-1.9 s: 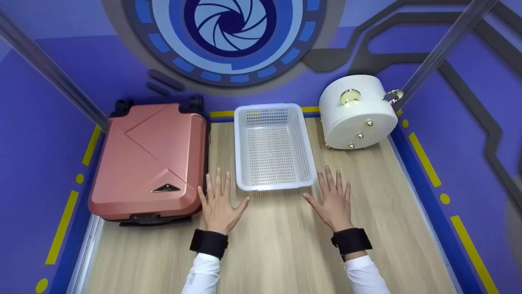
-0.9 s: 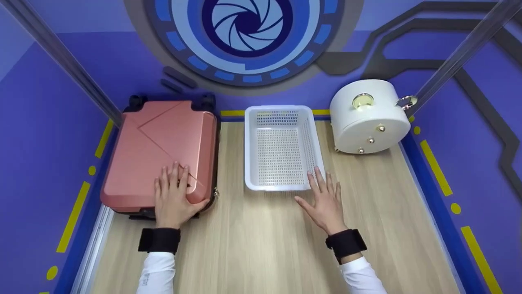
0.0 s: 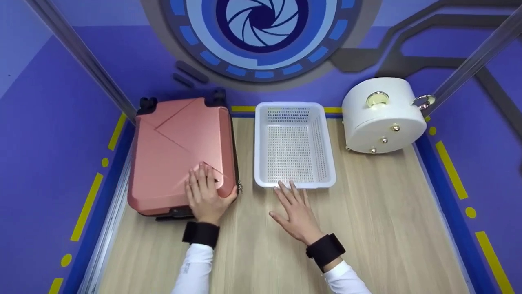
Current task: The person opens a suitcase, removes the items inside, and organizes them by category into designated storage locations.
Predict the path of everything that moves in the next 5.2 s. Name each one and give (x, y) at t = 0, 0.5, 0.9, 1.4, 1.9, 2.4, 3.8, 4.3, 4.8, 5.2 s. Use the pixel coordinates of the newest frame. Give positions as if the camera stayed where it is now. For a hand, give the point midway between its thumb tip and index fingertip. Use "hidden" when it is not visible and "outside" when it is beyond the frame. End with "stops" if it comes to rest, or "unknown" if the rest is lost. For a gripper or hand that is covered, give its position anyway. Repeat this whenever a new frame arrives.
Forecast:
pink hard-shell suitcase: (184, 156) (188, 158) (188, 158) (188, 160) (184, 168) (185, 167) (190, 162) (188, 165) (183, 169) (183, 163)
left hand: (226, 179) (229, 186) (228, 187) (230, 186) (230, 192) (220, 197) (223, 190) (215, 193) (216, 193) (218, 181)
right hand: (276, 203) (268, 212) (262, 207) (253, 197) (253, 196) (258, 198) (255, 208) (257, 206) (258, 206) (251, 201)

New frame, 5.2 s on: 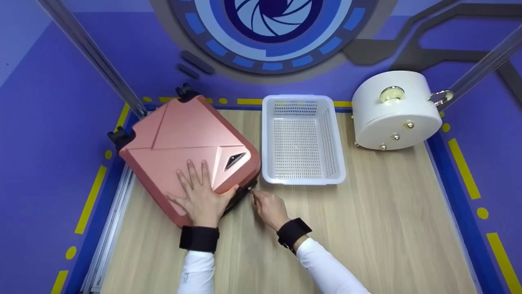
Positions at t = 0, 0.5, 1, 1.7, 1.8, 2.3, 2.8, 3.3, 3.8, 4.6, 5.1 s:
pink hard-shell suitcase: (188, 157) (191, 153) (190, 151) (190, 150) (191, 150) (192, 150) (192, 150) (192, 149) (194, 147) (195, 143) (196, 140)
left hand: (225, 177) (223, 181) (217, 187) (223, 179) (226, 177) (223, 195) (220, 196) (227, 189) (236, 184) (236, 181) (241, 173)

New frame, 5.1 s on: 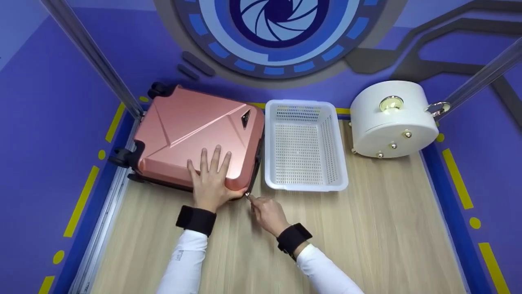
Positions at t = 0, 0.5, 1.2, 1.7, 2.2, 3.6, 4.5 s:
left hand: (242, 175) (242, 174) (238, 177) (226, 203) (241, 209) (204, 207) (217, 209)
right hand: (254, 203) (245, 209) (245, 209) (250, 177) (234, 181) stops

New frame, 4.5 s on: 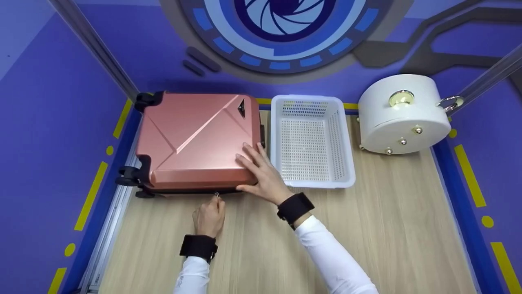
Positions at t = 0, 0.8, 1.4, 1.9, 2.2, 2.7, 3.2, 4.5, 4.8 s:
pink hard-shell suitcase: (201, 141) (201, 141) (202, 142) (203, 142) (202, 142) (201, 142) (200, 141) (212, 137) (213, 138)
left hand: (223, 205) (198, 202) (194, 212) (199, 212) (200, 213) (172, 217) (190, 222) (245, 214) (244, 214)
right hand: (239, 175) (234, 173) (245, 165) (232, 170) (231, 169) (233, 163) (243, 152) (245, 151) (229, 170)

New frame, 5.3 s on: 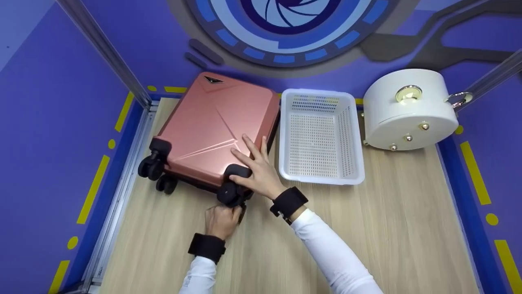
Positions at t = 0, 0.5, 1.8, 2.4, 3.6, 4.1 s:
left hand: (238, 214) (218, 206) (236, 207) (224, 207) (189, 201) (188, 203)
right hand: (235, 166) (236, 167) (250, 170) (251, 169) (250, 169) (244, 176)

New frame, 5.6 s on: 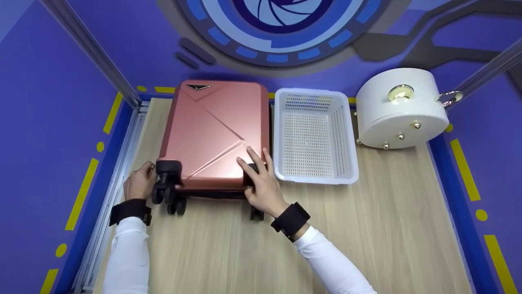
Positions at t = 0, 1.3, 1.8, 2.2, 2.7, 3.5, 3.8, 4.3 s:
pink hard-shell suitcase: (216, 137) (217, 137) (216, 136) (216, 136) (213, 136) (204, 131) (198, 129) (173, 130)
left hand: (160, 173) (225, 178) (237, 182) (236, 181) (220, 180) (193, 172) (174, 168) (145, 172)
right hand: (248, 177) (270, 177) (266, 179) (265, 180) (262, 177) (258, 198) stops

